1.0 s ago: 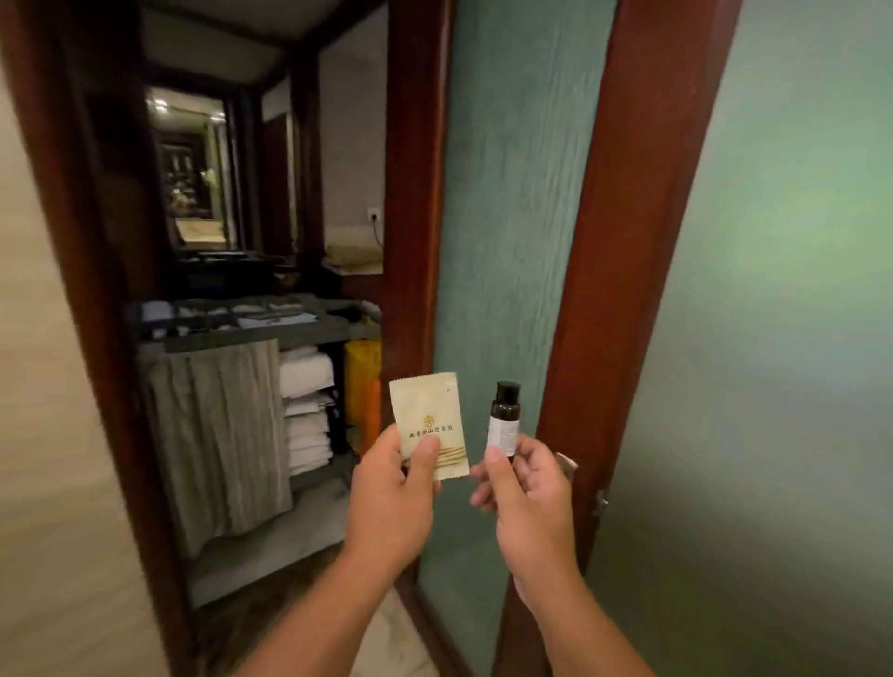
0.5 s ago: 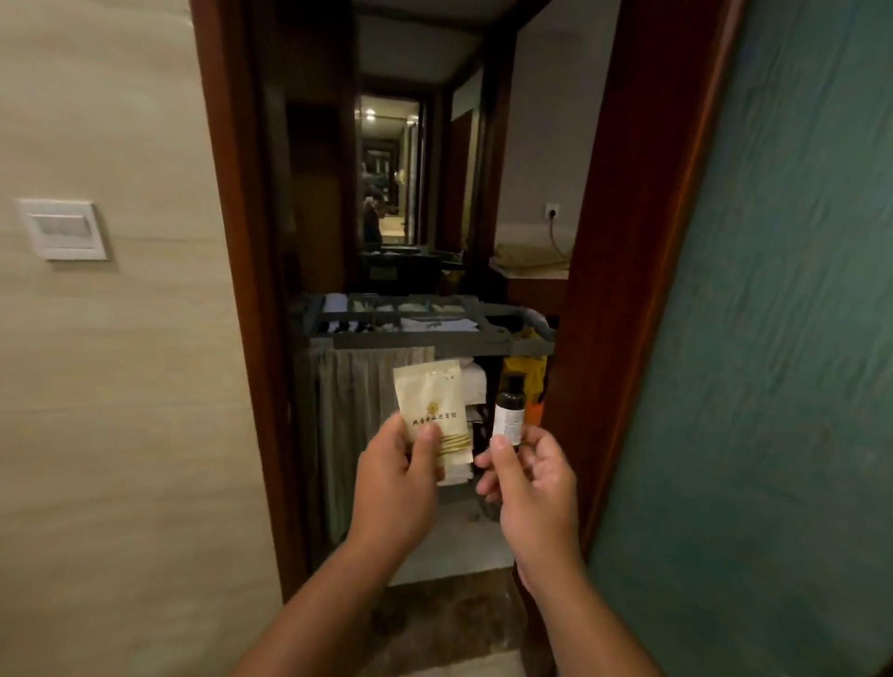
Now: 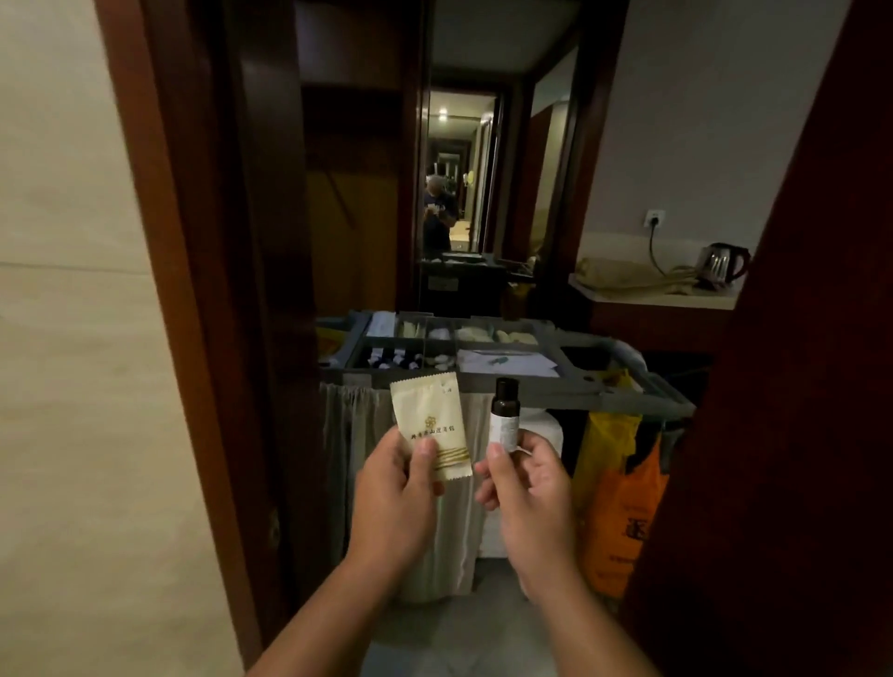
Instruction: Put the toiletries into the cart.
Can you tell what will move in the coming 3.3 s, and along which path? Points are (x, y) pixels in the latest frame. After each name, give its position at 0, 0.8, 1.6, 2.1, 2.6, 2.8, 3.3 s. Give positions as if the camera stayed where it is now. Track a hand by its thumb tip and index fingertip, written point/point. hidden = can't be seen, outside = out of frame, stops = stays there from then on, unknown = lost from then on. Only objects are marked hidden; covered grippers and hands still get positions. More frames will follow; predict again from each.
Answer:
cream toiletry sachet with gold stripes: (431, 426) (426, 313) (395, 322) (412, 311) (471, 317) (472, 329) (473, 327)
small dark bottle with white label: (504, 417) (457, 306) hidden hidden hidden hidden hidden
left hand: (429, 439)/(443, 442) (424, 315)/(428, 321) (391, 325)/(392, 330) (408, 316)/(408, 321) (462, 321)/(461, 329) (472, 335)/(468, 338) (473, 331)/(469, 336)
right hand: (492, 447)/(491, 438) (454, 313)/(454, 314) (412, 350)/(409, 349) (424, 305)/(423, 304) (476, 314)/(480, 310) (479, 327)/(479, 326) (478, 328)/(477, 330)

